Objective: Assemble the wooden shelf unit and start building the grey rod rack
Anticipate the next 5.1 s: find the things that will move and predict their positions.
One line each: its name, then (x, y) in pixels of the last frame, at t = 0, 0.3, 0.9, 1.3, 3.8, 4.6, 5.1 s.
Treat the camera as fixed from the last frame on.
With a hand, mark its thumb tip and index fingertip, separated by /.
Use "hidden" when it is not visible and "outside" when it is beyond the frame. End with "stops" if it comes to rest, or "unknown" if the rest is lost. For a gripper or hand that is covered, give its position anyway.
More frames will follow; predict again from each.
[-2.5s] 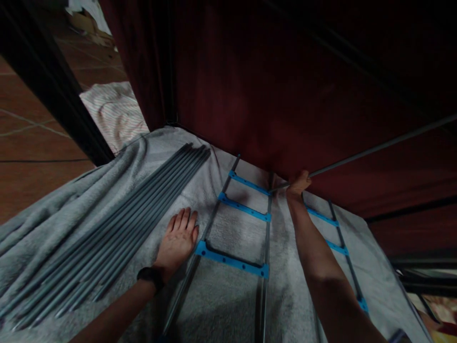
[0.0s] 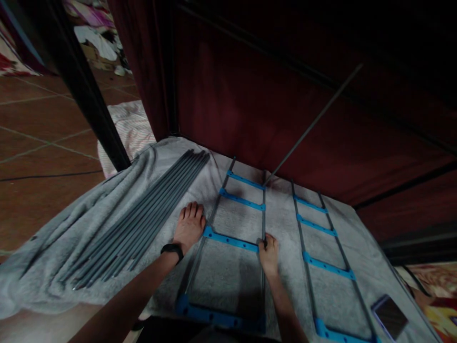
grey ladder frame with blue crossbars: (233, 238) (234, 239) (234, 237) (195, 231) (196, 187) stops
grey metal rod: (308, 131) (308, 131) (308, 131) (308, 131) (308, 131) (247, 198) (245, 195)
left hand: (203, 218)/(203, 208) (202, 217)/(204, 210) (210, 220)/(211, 218) (190, 194)/(180, 189) (203, 268)/(216, 239) (258, 212)/(267, 205) (258, 205)/(261, 204)
right hand: (262, 241)/(263, 237) (262, 244)/(262, 241) (259, 243)/(259, 240) (215, 242)/(217, 241) (306, 268)/(303, 268) (305, 267)/(302, 266) (305, 266)/(299, 268)

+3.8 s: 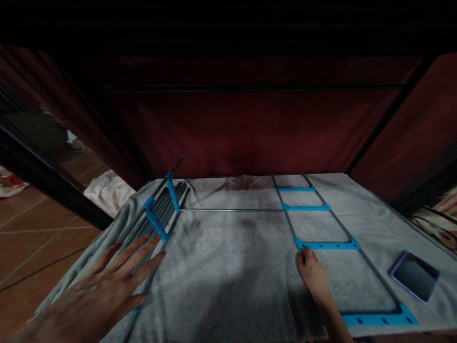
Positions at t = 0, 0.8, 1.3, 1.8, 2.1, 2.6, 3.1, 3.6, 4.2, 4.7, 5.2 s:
grey ladder frame with blue crossbars: (325, 242) (323, 239) (324, 240) (337, 285) (332, 282) (323, 279) (357, 293) (360, 300) (347, 298) (346, 295) (340, 291)
grey metal rod: (234, 210) (227, 208) (224, 207) (223, 207) (223, 208) stops
left hand: (145, 293)/(162, 262) (238, 218)/(247, 208) (236, 212)/(241, 209) (232, 210)/(237, 208) (231, 211)/(237, 209) (230, 211)/(237, 208) (230, 211)/(237, 208) (232, 211)/(238, 211) (233, 213)/(238, 212) stops
right hand: (301, 256)/(302, 256) (301, 255)/(299, 255) (300, 254)/(297, 258) (303, 306)/(306, 309) (335, 270)/(334, 269) (356, 263)/(352, 260) (358, 234)/(355, 233) (354, 248)/(347, 237) (355, 239)/(340, 240) (324, 240)/(318, 226) (303, 231)/(304, 232)

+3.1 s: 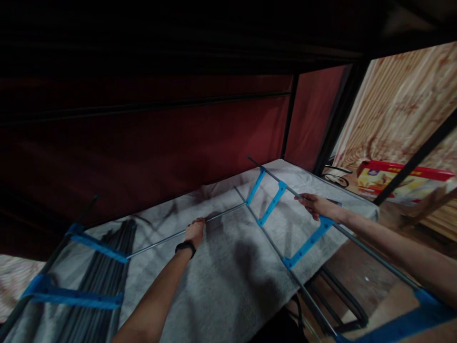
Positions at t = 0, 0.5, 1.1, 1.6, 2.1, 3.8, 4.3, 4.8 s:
grey ladder frame with blue crossbars: (303, 242) (303, 246) (296, 248) (293, 246) (288, 245) hidden hidden (276, 247)
left hand: (197, 228)/(204, 222) (200, 227)/(206, 225) (201, 229)/(207, 226) (202, 230)/(207, 226) (203, 230)/(209, 226) (213, 231)/(221, 222) stops
right hand: (294, 201)/(294, 201) (293, 211)/(290, 206) (292, 205)/(286, 210) (276, 216)/(271, 207) (262, 215)/(263, 217) unknown

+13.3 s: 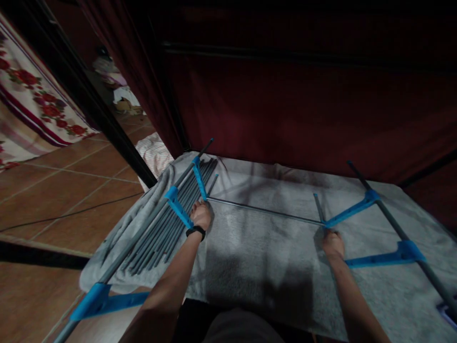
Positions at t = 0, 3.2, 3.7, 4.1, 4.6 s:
grey ladder frame with blue crossbars: (396, 291) (417, 322) stops
grey metal rod: hidden (210, 153) (253, 184) (263, 212) (256, 238)
left hand: (204, 209)/(205, 203) (207, 145)/(197, 145) (245, 178)/(249, 183) (261, 214)/(266, 218) (254, 240)/(260, 241)
right hand: (327, 239)/(324, 235) (298, 243)/(297, 233) (304, 245)/(299, 238) (321, 258)/(322, 253) (325, 269)/(320, 267)

